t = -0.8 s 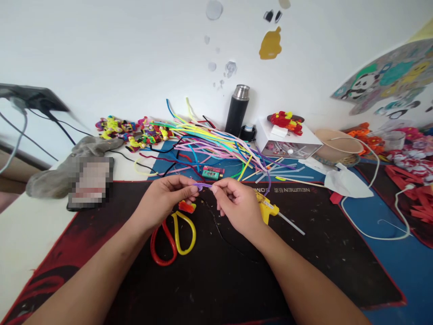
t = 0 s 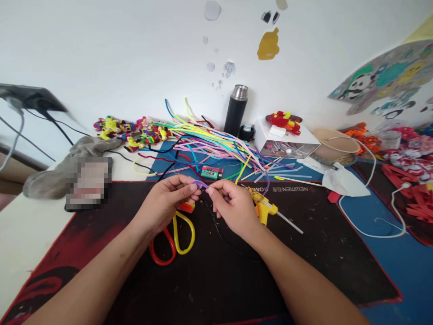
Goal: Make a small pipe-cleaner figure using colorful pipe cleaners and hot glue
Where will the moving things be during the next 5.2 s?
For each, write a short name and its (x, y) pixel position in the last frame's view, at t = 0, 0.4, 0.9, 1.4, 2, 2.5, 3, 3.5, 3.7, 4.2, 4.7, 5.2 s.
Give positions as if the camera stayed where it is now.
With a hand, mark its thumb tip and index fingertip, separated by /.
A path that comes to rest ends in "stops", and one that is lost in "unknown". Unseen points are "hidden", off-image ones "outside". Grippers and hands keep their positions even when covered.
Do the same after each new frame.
right hand: (209, 189)/(207, 195) (207, 190)/(205, 195) (204, 193)/(204, 199) (203, 194)/(203, 200) (205, 193)/(204, 199) (203, 195)/(202, 202) stops

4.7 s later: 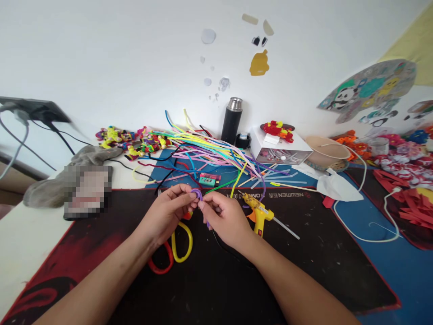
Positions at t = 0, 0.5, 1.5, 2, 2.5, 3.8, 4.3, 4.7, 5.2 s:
left hand: (200, 194)/(192, 194) (199, 194)/(192, 193) (201, 195)/(193, 196) (200, 194)/(193, 196) (201, 196)/(194, 197) (202, 193)/(197, 202) (201, 192)/(196, 205) (206, 201)/(199, 200) (205, 198)/(201, 198)

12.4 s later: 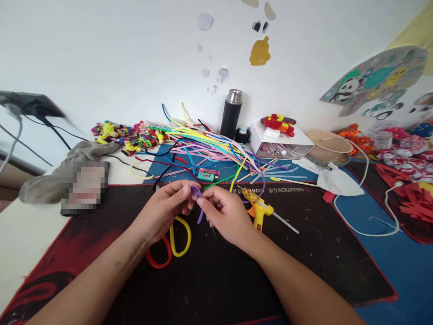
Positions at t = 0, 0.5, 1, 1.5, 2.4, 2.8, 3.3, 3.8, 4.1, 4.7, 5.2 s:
purple pipe cleaner: (196, 192) (194, 191) (195, 194) (198, 195) (199, 194) (199, 195) (202, 191) (205, 188) (196, 195) (198, 201) (206, 221)
orange, yellow and pink pipe-cleaner piece: hidden hidden hidden hidden hidden hidden (182, 209) (182, 209) (182, 210) (181, 188) (188, 194)
left hand: (195, 186)/(199, 189) (202, 193)/(196, 194) (197, 188)/(191, 197) (199, 190)/(197, 197) (202, 196)/(198, 196) (201, 194)/(196, 196) (189, 182)/(188, 179) (191, 203)/(188, 196) (182, 215)/(186, 209) (189, 192)/(187, 187) (198, 197)/(194, 192)
right hand: (197, 199)/(200, 204) (198, 199)/(201, 204) (196, 201)/(199, 204) (199, 196)/(201, 203) (200, 196)/(202, 202) (198, 197)/(200, 202) (203, 191)/(206, 197) (208, 186)/(209, 192) (201, 191)/(204, 197) (207, 197)/(208, 205) (209, 191)/(208, 189)

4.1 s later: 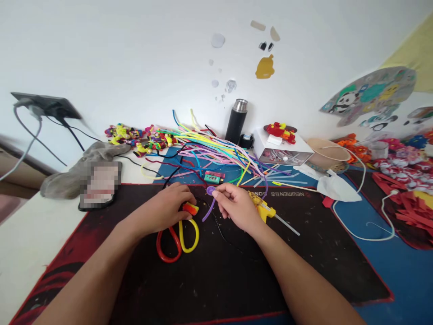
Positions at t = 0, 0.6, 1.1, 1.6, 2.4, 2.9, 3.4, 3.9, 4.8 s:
purple pipe cleaner: (211, 192) (210, 200) (218, 217) stops
orange, yellow and pink pipe-cleaner piece: (191, 209) (194, 187) (199, 193) (206, 194) (209, 196) (204, 193) (207, 197) stops
left hand: (191, 213)/(195, 209) (200, 191)/(197, 187) (207, 197)/(203, 193) (211, 204)/(209, 194) (214, 206)/(213, 203) (213, 203)/(203, 198) (214, 206)/(204, 199) (217, 206)/(206, 199) (220, 203)/(207, 199)
right hand: (210, 192)/(212, 197) (213, 198)/(214, 205) (216, 192)/(214, 191) (208, 199)/(203, 199) (211, 194)/(211, 194) (212, 193)/(210, 193) (206, 199)/(206, 194) (206, 198)/(205, 194) (209, 192)/(210, 196)

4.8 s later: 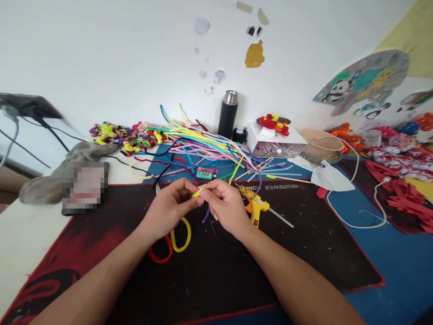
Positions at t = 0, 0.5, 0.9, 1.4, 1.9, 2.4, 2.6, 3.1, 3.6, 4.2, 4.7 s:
orange, yellow and pink pipe-cleaner piece: (198, 193) (200, 189) (200, 194) (200, 192) (200, 196) (201, 195) (207, 190) (207, 189) (207, 189) (202, 194) (201, 195)
left hand: (210, 200)/(197, 197) (206, 196)/(202, 196) (196, 184)/(203, 198) (210, 203)/(208, 203) (206, 199)/(210, 206) (207, 200)/(207, 207) (201, 205)/(199, 206) (200, 225)/(198, 229) (188, 179)/(187, 166) (205, 196)/(202, 194) (205, 197)/(200, 193)
right hand: (198, 189)/(200, 193) (201, 188)/(199, 188) (201, 189)/(202, 190) (202, 187)/(202, 191) (203, 186)/(201, 191) (201, 187)/(200, 191) (210, 180)/(208, 186) (211, 178)/(210, 187) (210, 179)/(209, 186) (203, 185)/(199, 188) (204, 185)/(204, 189)

